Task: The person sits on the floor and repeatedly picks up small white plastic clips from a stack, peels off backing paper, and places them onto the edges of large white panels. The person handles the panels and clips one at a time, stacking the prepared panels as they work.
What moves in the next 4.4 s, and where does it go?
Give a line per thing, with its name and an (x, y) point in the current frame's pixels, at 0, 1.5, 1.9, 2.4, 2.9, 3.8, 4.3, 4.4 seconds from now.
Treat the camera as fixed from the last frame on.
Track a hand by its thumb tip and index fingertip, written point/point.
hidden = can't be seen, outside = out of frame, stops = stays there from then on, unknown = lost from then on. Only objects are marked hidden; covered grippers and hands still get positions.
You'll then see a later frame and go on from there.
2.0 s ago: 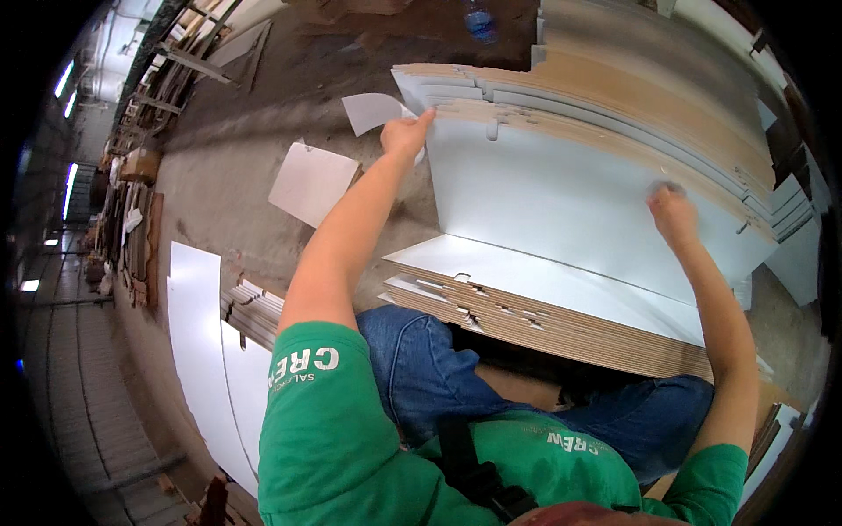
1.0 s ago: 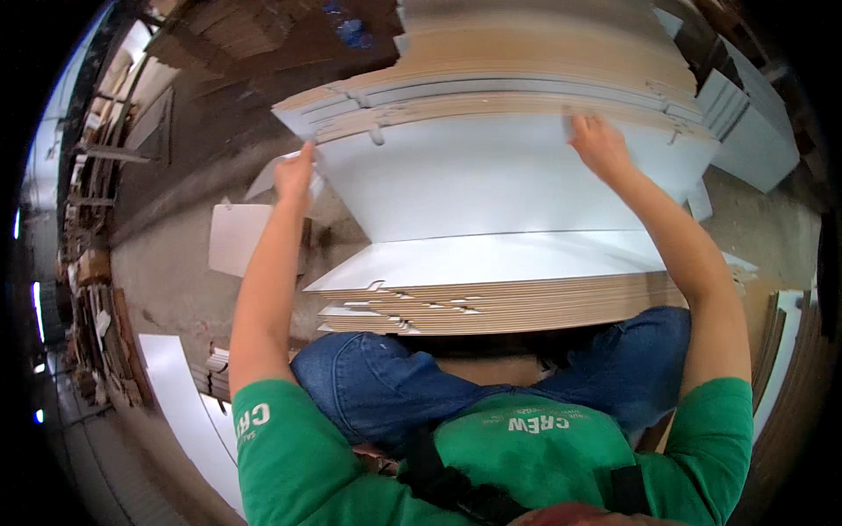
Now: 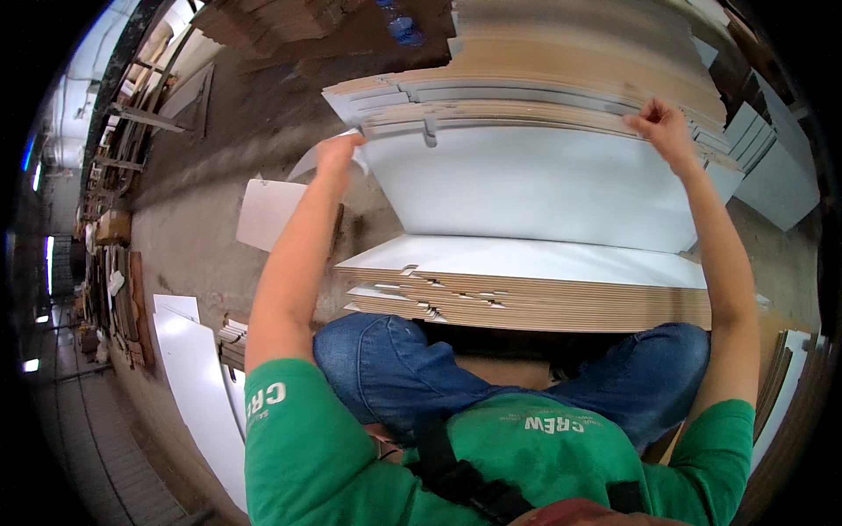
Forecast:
sheet of round white stickers: (313, 158) (497, 208) (507, 212) (489, 240) (348, 167) (318, 157) stops
white notched panel: hidden (607, 238) (607, 238) (607, 238) (607, 238) (531, 211) hidden hidden
white notched panel: hidden hidden hidden hidden hidden (527, 150) (542, 177) (547, 175)
left hand: (362, 137)/(359, 142) (474, 206)/(459, 138) (499, 200)/(496, 166) (496, 211)/(497, 184) (339, 164)/(344, 151) (365, 144)/(349, 143) (386, 125)/(362, 147) (388, 123)/(368, 141)
right hand: (635, 128)/(644, 122) (577, 118)/(539, 139) (535, 179)/(531, 164) (521, 213)/(521, 210) (558, 152)/(554, 161) (615, 147)/(617, 142) (623, 156)/(623, 147) (634, 148)/(640, 141)

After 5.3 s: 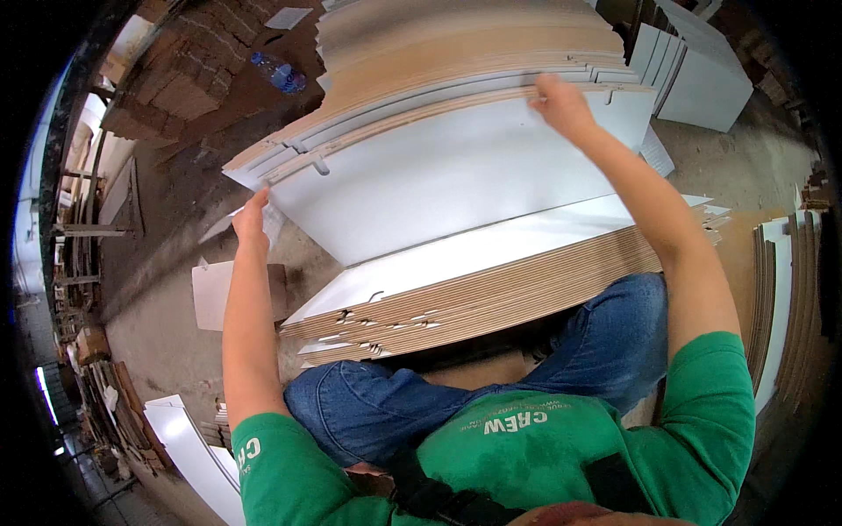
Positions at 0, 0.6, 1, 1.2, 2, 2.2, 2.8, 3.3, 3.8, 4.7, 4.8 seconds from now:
sheet of round white stickers: (226, 224) (246, 230) (236, 202) (224, 195) (383, 199) (403, 214) (396, 229) (395, 236) (231, 208) (251, 226) (260, 219)
white notched panel: hidden hidden hidden hidden (484, 228) (484, 228) (484, 228) (484, 228) (439, 171) (464, 216) (467, 210)
left hand: (264, 187)/(268, 197) (282, 185)/(277, 203) (279, 172)/(284, 191) (272, 179)/(273, 187) (354, 217)/(346, 168) (374, 227)/(373, 184) (377, 231)/(374, 191) (371, 226)/(371, 198) (272, 188)/(269, 196) (284, 166)/(272, 193) (290, 160)/(276, 192)
right hand: (541, 104)/(542, 92) (549, 115)/(540, 103) (559, 95)/(568, 90) (547, 94)/(552, 87) (464, 160)/(453, 152) (454, 174)/(448, 162) (450, 191)/(447, 181) (448, 207)/(444, 199) (515, 139)/(513, 135) (520, 127)/(511, 113) (524, 117)/(513, 104)

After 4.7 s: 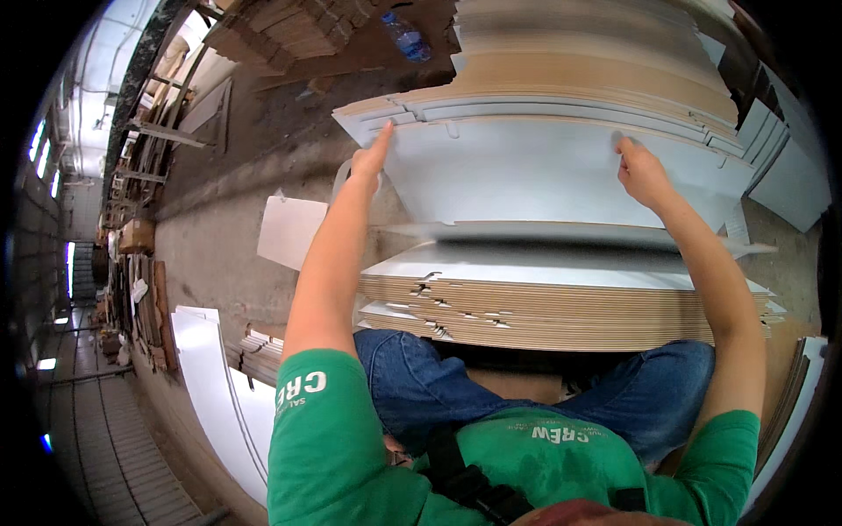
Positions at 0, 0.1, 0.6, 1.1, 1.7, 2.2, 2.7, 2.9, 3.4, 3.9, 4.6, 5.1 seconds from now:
sheet of round white stickers: (343, 178) (354, 173) (377, 176) (364, 184) (540, 204) (554, 204) (545, 245) (548, 235) (557, 269) (556, 287) (323, 188) (378, 209)
white notched panel: (546, 171) (545, 169) (559, 186) (567, 198) hidden hidden hidden hidden hidden hidden hidden hidden
left hand: (393, 130)/(372, 153) (401, 126)/(376, 153) (384, 135)/(380, 143) (378, 175)/(372, 174) (534, 240)/(521, 153) (540, 220)/(529, 170) (519, 207)/(521, 195) (510, 198)/(514, 188) (540, 237)/(544, 207) (535, 245)/(547, 229) (332, 182)/(337, 140) (365, 178)/(370, 139)
right hand: (627, 163)/(623, 147) (633, 154)/(627, 139) (622, 185)/(618, 171) (651, 144)/(665, 151) (591, 224)/(568, 150) (587, 211)/(570, 171) (575, 202)/(564, 194) (582, 196)/(569, 188) (553, 224)/(541, 205) (550, 249)/(546, 237) (644, 165)/(643, 161) (650, 135)/(654, 139)

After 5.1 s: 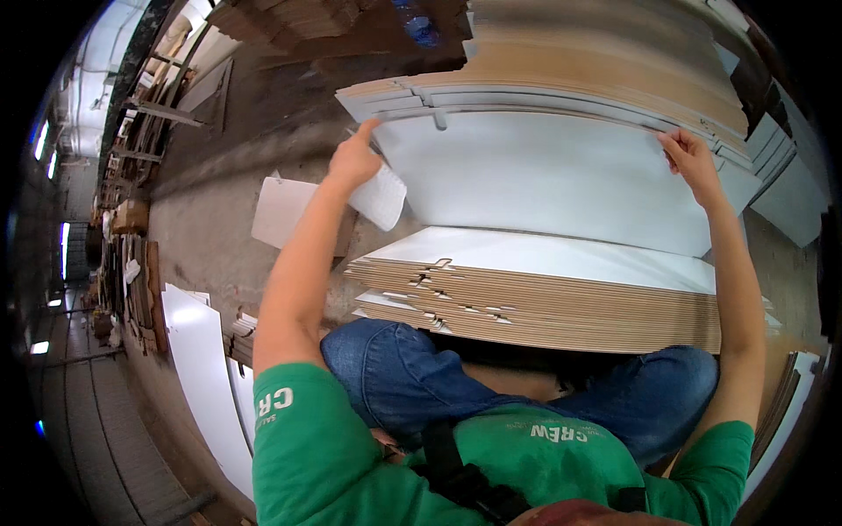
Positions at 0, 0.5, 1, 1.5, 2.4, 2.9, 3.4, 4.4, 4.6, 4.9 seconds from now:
sheet of round white stickers: (379, 195) (369, 199) (377, 204) (387, 179) (318, 231) (480, 190) (487, 171) (310, 141) (287, 151) (315, 146)
stack of white notched panels: (542, 302) (542, 302) (542, 302) (542, 302) (542, 302) (542, 302) (542, 302) (551, 297) (551, 289) (552, 285)
white notched panel: (546, 175) (548, 252) hidden hidden hidden hidden hidden hidden hidden hidden
white notched panel: hidden hidden hidden (557, 167) (561, 232) (564, 227) (582, 220) (559, 252) hidden hidden
left hand: (367, 163)/(374, 123) (376, 162)/(393, 113) (376, 165)/(399, 123) (364, 156)/(378, 110) (299, 181)/(300, 107) (371, 174)/(363, 138) (351, 164)/(345, 136) (254, 169)/(229, 145) (261, 166)/(234, 144) (297, 151)/(268, 126)
right hand: (661, 140)/(664, 145) (647, 158)/(646, 146) (665, 131)/(673, 126) (637, 161)/(627, 140) (644, 243)/(648, 240) (645, 253)/(646, 246) (721, 234)/(723, 222) (721, 312)/(727, 294) (711, 317)/(718, 299) (710, 310)/(719, 287)

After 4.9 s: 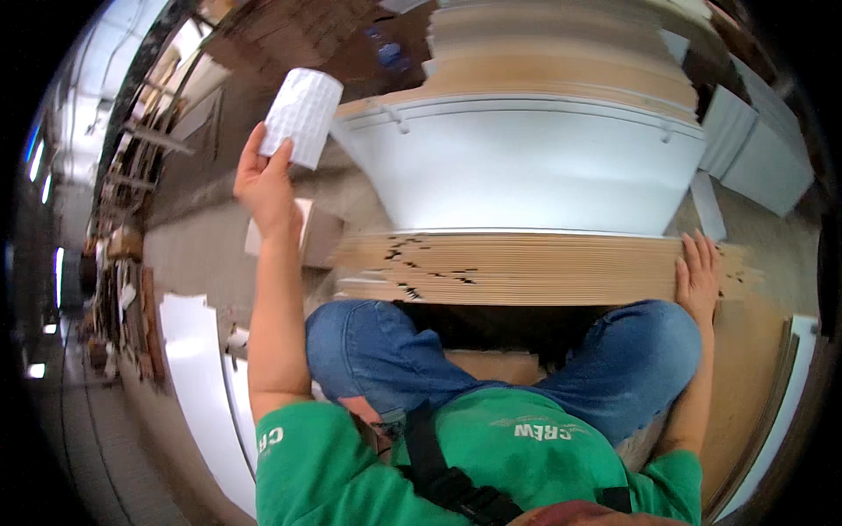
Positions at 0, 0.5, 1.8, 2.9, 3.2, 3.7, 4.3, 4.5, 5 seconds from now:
sheet of round white stickers: (301, 117) (378, 129) (648, 236) (718, 382) (718, 382) (718, 382) hidden hidden hidden
stack of white notched panels: (526, 268) (528, 222) (528, 169) stops
small bunch of gray-backed panels: hidden hidden hidden hidden hidden (533, 232) (487, 220) stops
left hand: (287, 146)/(265, 128) (338, 151)/(317, 125) (626, 277)/(656, 242) (356, 326)/(371, 349) (429, 348)/(422, 360) (443, 202)/(442, 212) (379, 181)/(379, 192) (380, 182)/(379, 190) (370, 184)/(373, 189)
right hand: (683, 261)/(688, 238) (673, 208)/(679, 191) (690, 262)/(675, 247) (687, 249)/(681, 243) (691, 216)/(681, 214) (623, 200)/(619, 192) (589, 192)/(582, 180) (590, 181)/(583, 169) (584, 202)/(575, 178)

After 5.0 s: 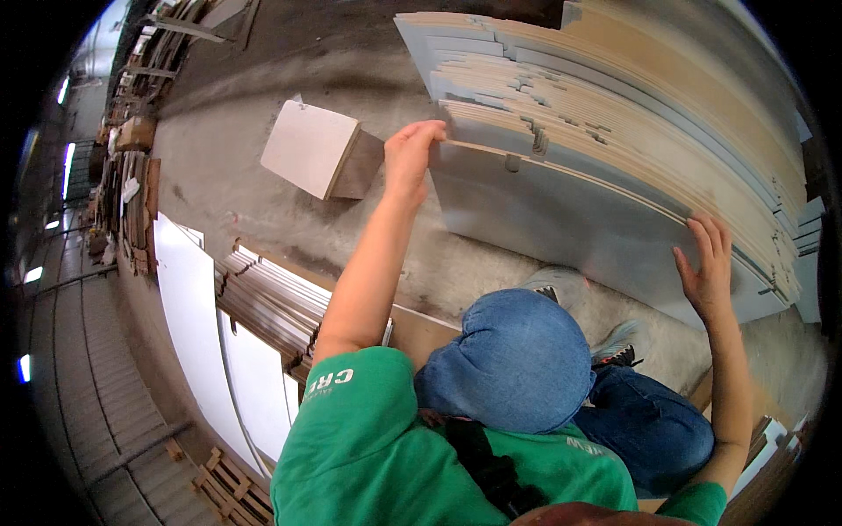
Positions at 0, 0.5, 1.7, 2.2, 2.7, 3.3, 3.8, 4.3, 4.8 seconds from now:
small bunch of gray-backed panels: (581, 224) (584, 226) (585, 227) (587, 230) (587, 232) (585, 251) stops
white notched panel: hidden hidden hidden hidden hidden (608, 197) (612, 201) (596, 217) (586, 225)
left hand: (443, 118)/(443, 124) (451, 116)/(446, 118) (444, 108)/(442, 119) (446, 102)/(441, 110) (424, 134)/(423, 137) (488, 129)/(491, 102) (504, 141)/(515, 121) (503, 140)/(494, 138) (507, 109)/(489, 123)
right hand: (686, 247)/(692, 220) (683, 247)/(689, 224) (685, 256)/(689, 239) (685, 258)/(689, 239) (687, 266)/(688, 247) (659, 295)/(670, 271) stops

